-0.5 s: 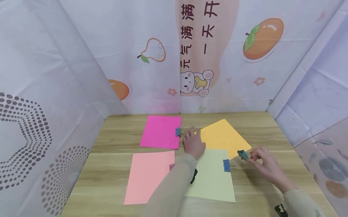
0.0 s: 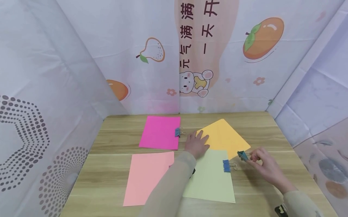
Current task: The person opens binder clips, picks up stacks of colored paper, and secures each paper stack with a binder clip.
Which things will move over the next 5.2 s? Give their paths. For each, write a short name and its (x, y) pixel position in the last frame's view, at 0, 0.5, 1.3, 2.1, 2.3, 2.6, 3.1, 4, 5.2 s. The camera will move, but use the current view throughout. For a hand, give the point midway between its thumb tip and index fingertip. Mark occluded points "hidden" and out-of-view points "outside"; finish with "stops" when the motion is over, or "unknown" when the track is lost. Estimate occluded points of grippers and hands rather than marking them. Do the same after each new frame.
orange paper stack: (222, 137) (216, 135) (210, 134) (205, 133) (202, 133) (204, 133) (202, 130) (195, 123) (204, 131)
teal binder clip: (244, 156) (244, 156) (245, 156) (246, 157) (245, 156) (244, 156) (244, 156) (241, 153) (234, 148)
left hand: (209, 141) (202, 141) (194, 139) (186, 136) (185, 134) (184, 137) (181, 136) (174, 131) (180, 139)
right hand: (253, 164) (253, 165) (254, 165) (255, 166) (254, 166) (253, 166) (252, 164) (251, 160) (244, 154)

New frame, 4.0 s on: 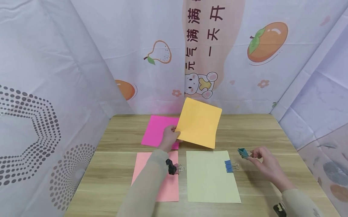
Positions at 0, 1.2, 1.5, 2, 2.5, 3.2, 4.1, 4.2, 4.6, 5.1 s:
orange paper stack: (199, 123) (208, 132) (210, 134) (211, 136) (211, 137) (211, 136) (209, 135) (209, 135) (208, 131) hidden
teal binder clip: (244, 153) (237, 149) (237, 148) (236, 147) (235, 145) (232, 141) (231, 138) (230, 138) (228, 134) hidden
left hand: (178, 131) (185, 138) (186, 139) stops
right hand: (254, 160) (248, 154) (248, 153) (247, 151) (247, 148) (244, 145) (238, 141) stops

